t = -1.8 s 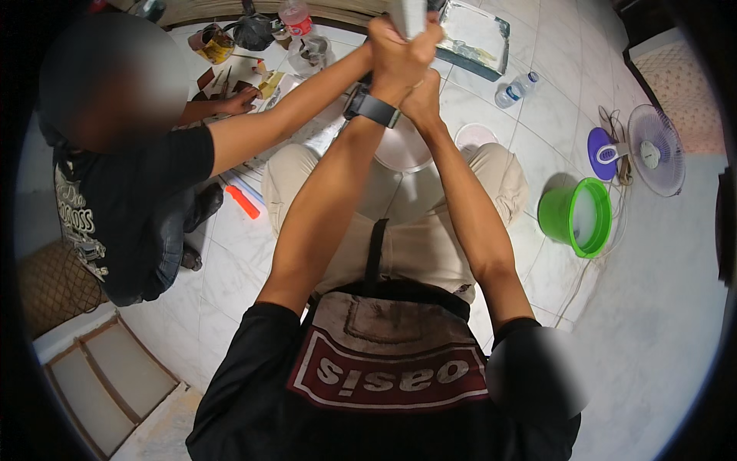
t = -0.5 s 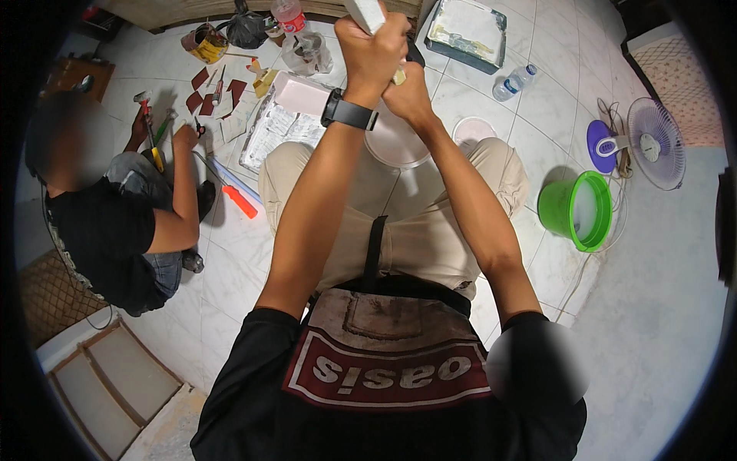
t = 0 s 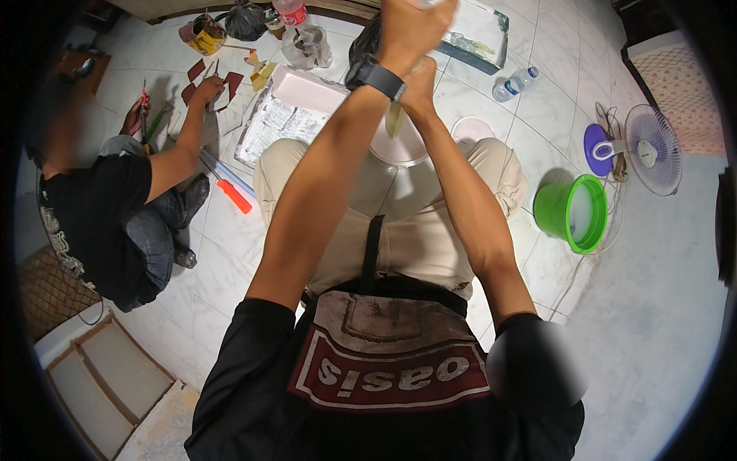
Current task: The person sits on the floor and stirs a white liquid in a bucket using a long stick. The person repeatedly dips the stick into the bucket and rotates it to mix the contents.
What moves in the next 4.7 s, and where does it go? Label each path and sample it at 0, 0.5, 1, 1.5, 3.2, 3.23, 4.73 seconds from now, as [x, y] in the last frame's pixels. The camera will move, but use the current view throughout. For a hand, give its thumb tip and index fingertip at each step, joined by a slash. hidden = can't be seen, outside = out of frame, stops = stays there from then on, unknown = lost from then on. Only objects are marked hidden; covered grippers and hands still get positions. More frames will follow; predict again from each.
long paint-stained wooden stick: [394, 116] [524, 114] [486, 69] [507, 91] [480, 46] [482, 51] [534, 127]
left hand: outside/[439, 19] [374, 44]/[382, 38] [342, 127]/[343, 122] [344, 133]/[343, 131] [346, 141]/[346, 140] [347, 141]/[346, 140] [351, 138]/[351, 137]
right hand: [386, 57]/[387, 60] [452, 95]/[452, 117] [430, 63]/[431, 84] [433, 92]/[441, 116] [424, 67]/[436, 83] [432, 67]/[442, 84] [511, 105]/[508, 128]

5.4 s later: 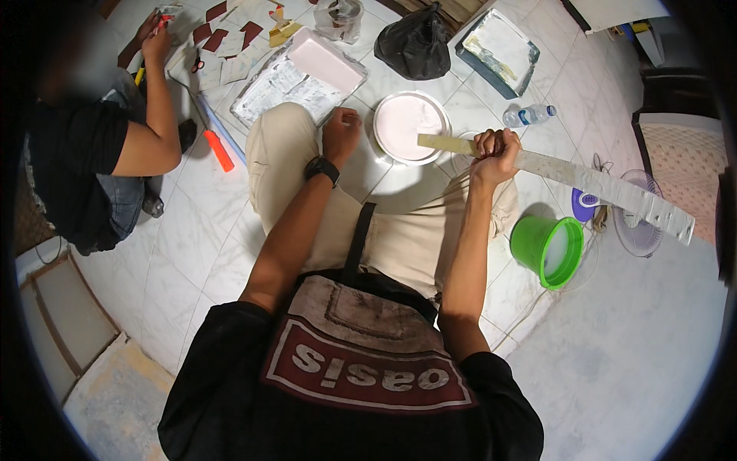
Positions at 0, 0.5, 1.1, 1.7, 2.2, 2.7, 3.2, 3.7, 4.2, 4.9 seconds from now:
long paint-stained wooden stick: [544, 166] [517, 231] [550, 187] [554, 182] [563, 190] [552, 181] [559, 186] [555, 165] [555, 186] [561, 170]
left hand: [356, 115]/[354, 115] [460, 167]/[474, 178] [459, 184]/[452, 201] [406, 196]/[398, 195] [403, 196]/[394, 195] [400, 196]/[391, 196] [402, 196]/[392, 197] [403, 196]/[393, 195] stops
right hand: [509, 133]/[502, 152] [502, 190]/[487, 194] [537, 158]/[518, 161] [547, 152]/[528, 166] [555, 161]/[537, 174] [537, 150]/[521, 166] [554, 156]/[534, 167] [535, 139]/[524, 155] [550, 163]/[535, 174] [630, 179]/[610, 189]

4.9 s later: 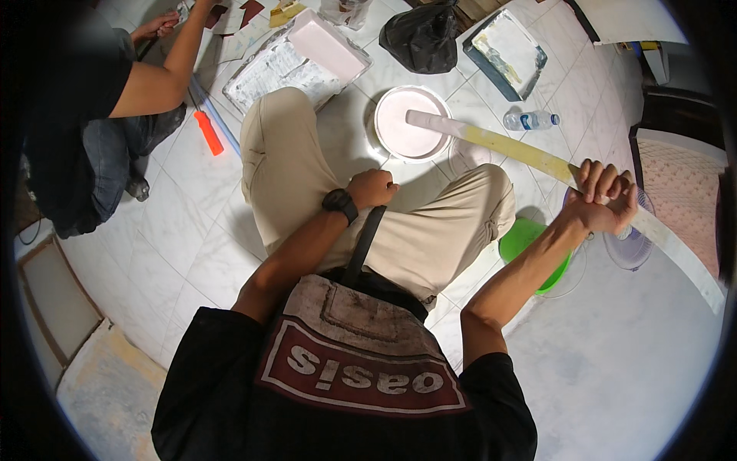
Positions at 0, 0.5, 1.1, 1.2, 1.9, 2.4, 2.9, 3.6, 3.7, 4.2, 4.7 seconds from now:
long paint-stained wooden stick: [567, 173] [577, 160] [535, 97] [536, 91] [540, 109] [555, 108] outside [513, 9] [515, 11] [489, 3] [525, 21]
left hand: [397, 188]/[387, 188] [399, 188]/[389, 188] [396, 190]/[386, 192] [396, 191]/[385, 191] [394, 189]/[383, 189] [407, 166]/[397, 157] [551, 33]/[509, 22] [550, 25]/[531, 35] [552, 22]/[535, 34] [538, 16]/[520, 24] [557, 25]/[540, 32]
right hand: [637, 189]/[615, 197] [688, 196]/[662, 201] [484, 70]/[485, 96] [484, 65]/[487, 90] [493, 84]/[489, 106] [493, 81]/[496, 104] [399, 46]/[423, 23] [439, 48]/[436, 55] [435, 44]/[434, 49] [434, 39]/[440, 38] [434, 45]/[438, 41]

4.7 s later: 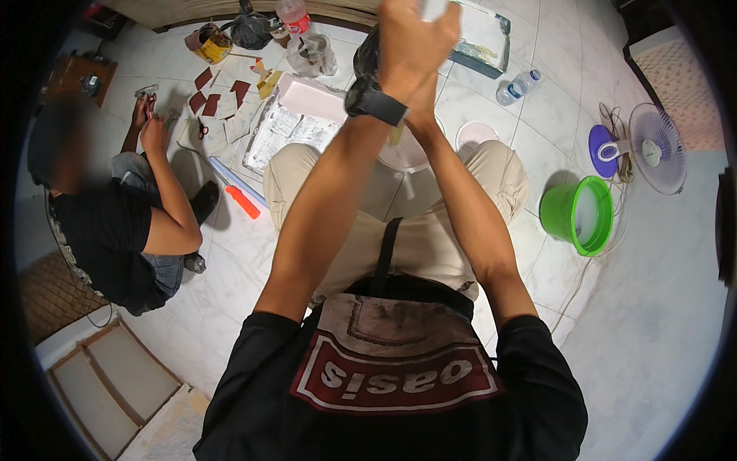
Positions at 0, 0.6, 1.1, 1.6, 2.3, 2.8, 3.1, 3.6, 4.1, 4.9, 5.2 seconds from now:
long paint-stained wooden stick: [432, 12] [430, 18] [441, 9] [420, 12] [427, 10] [452, 15] [432, 16] [429, 17] [473, 23] [424, 13] [488, 29]
left hand: [448, 2]/[440, 16] [456, 19]/[445, 35] [462, 11]/[453, 29] [445, 17]/[431, 37] [443, 20]/[431, 38] [470, 29]/[459, 46] [455, 20]/[442, 32] [446, 16]/[440, 33] [486, 38]/[472, 51] [448, 14]/[441, 34] [498, 42]/[480, 44]
right hand: [380, 70]/[385, 64] [393, 80]/[399, 77] [396, 58]/[403, 55] [376, 75]/[384, 73] [376, 81]/[384, 74] [398, 75]/[406, 71] [380, 75]/[389, 68] [386, 80]/[390, 74] [407, 72]/[415, 69] [389, 74]/[395, 78] [403, 75]/[413, 59]

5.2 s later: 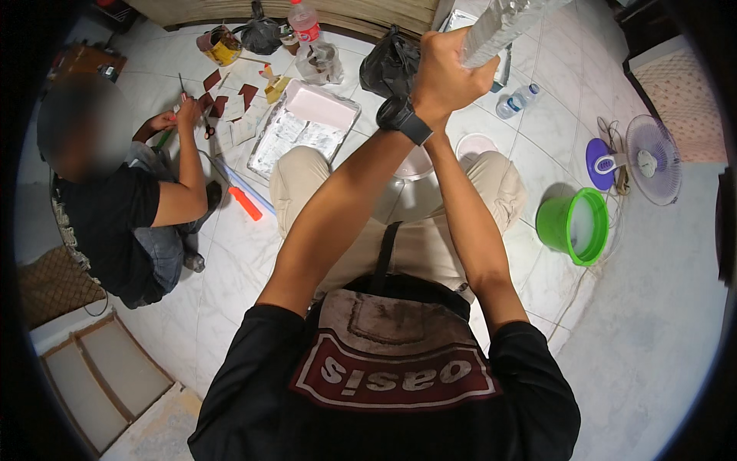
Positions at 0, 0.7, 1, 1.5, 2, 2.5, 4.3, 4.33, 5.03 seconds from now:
long paint-stained wooden stick: [486, 41] [473, 41] [440, 25] [486, 44] [487, 45] [445, 26] [424, 28] [426, 27] [434, 29]
left hand: [493, 53]/[477, 55] [483, 51]/[471, 54] [463, 36]/[454, 52] [498, 62]/[481, 73] [494, 60]/[476, 66] [462, 38]/[448, 52] [457, 39]/[441, 58] [457, 39]/[441, 57] [461, 43]/[446, 59]
right hand: [406, 84]/[416, 70] [401, 82]/[415, 70] [400, 84]/[406, 85] [416, 94]/[422, 86] [407, 88]/[421, 74] [387, 86]/[398, 82] [393, 87]/[397, 89] stops

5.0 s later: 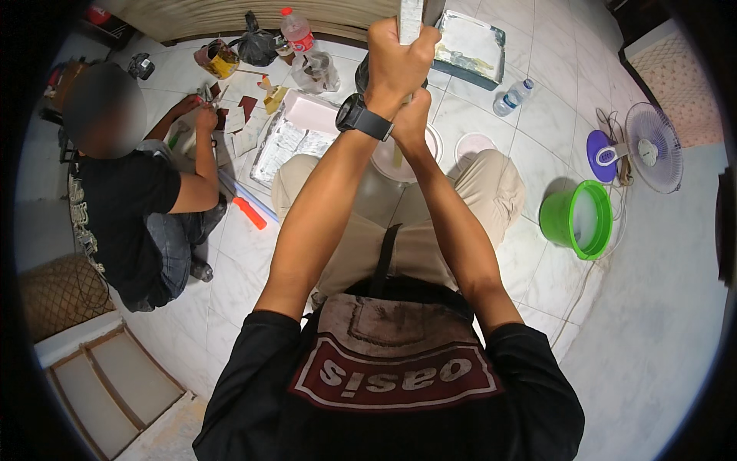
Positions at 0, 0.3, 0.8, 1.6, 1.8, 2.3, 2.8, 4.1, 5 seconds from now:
long paint-stained wooden stick: [410, 25] [425, 32] [441, 29] [470, 41] [437, 38] [436, 27] [424, 28] [500, 107] [492, 130]
left hand: [435, 35]/[421, 53] [447, 37]/[434, 53] [458, 37]/[443, 50] [482, 47]/[467, 49] [463, 36]/[452, 44] [455, 22]/[449, 28] [445, 22]/[436, 36] [325, 110]/[328, 108] [343, 145]/[345, 149]
right hand: [379, 89]/[384, 90] [387, 82]/[397, 82] [390, 90]/[399, 83] [410, 75]/[413, 72] [396, 78]/[406, 78] [387, 84]/[401, 76] [390, 79]/[398, 80] [434, 107]/[439, 130] [451, 117]/[449, 139]

